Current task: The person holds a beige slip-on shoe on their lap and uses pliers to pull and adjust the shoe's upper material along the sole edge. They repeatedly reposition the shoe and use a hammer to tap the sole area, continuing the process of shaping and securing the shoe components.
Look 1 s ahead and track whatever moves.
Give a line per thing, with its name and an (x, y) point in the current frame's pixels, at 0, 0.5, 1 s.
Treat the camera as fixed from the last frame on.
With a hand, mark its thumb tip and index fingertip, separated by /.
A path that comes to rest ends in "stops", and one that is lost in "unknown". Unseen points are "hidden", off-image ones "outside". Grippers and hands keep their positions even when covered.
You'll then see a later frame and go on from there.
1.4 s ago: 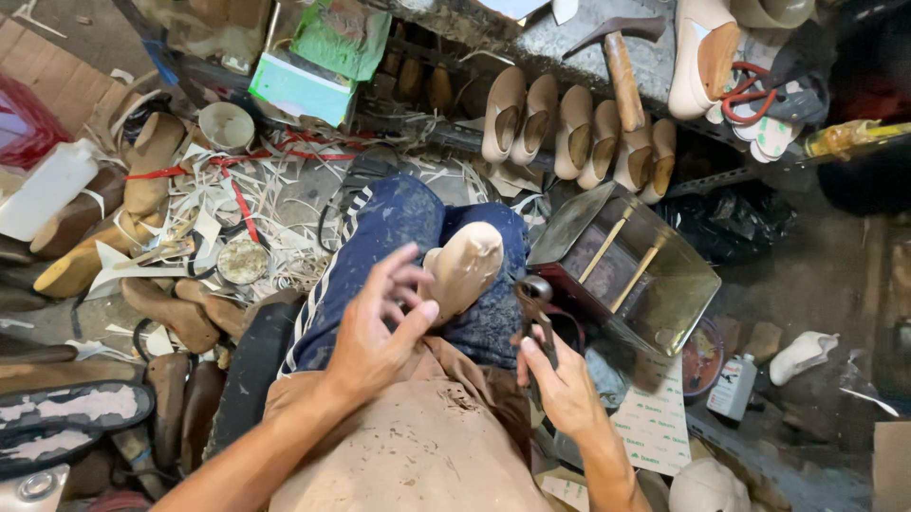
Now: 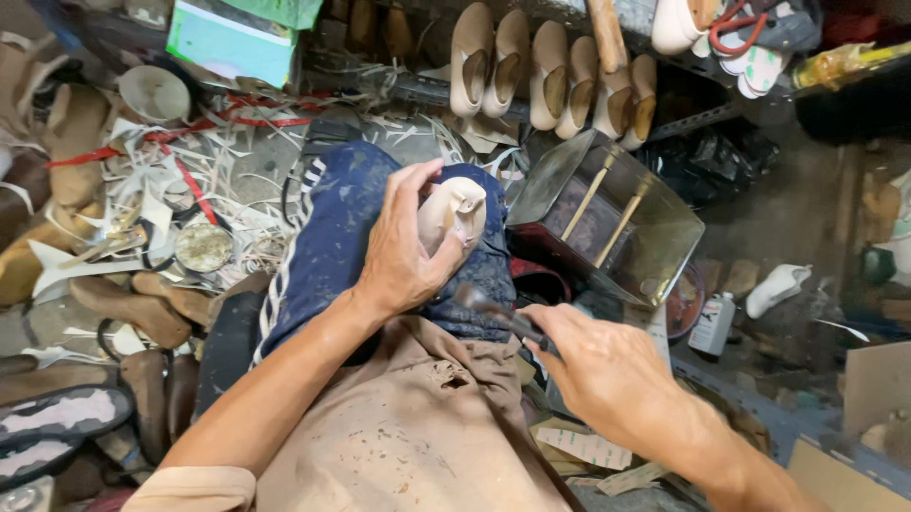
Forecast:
beige slip-on shoe on a last: (453, 220) (447, 230) (469, 238)
dark metal pliers: (505, 316) (506, 280) (508, 264)
left hand: (455, 233)/(438, 163) (427, 210)/(427, 209) (453, 222)/(449, 233)
right hand: (538, 356)/(528, 316) (516, 308)/(532, 331) (515, 288)/(490, 300)

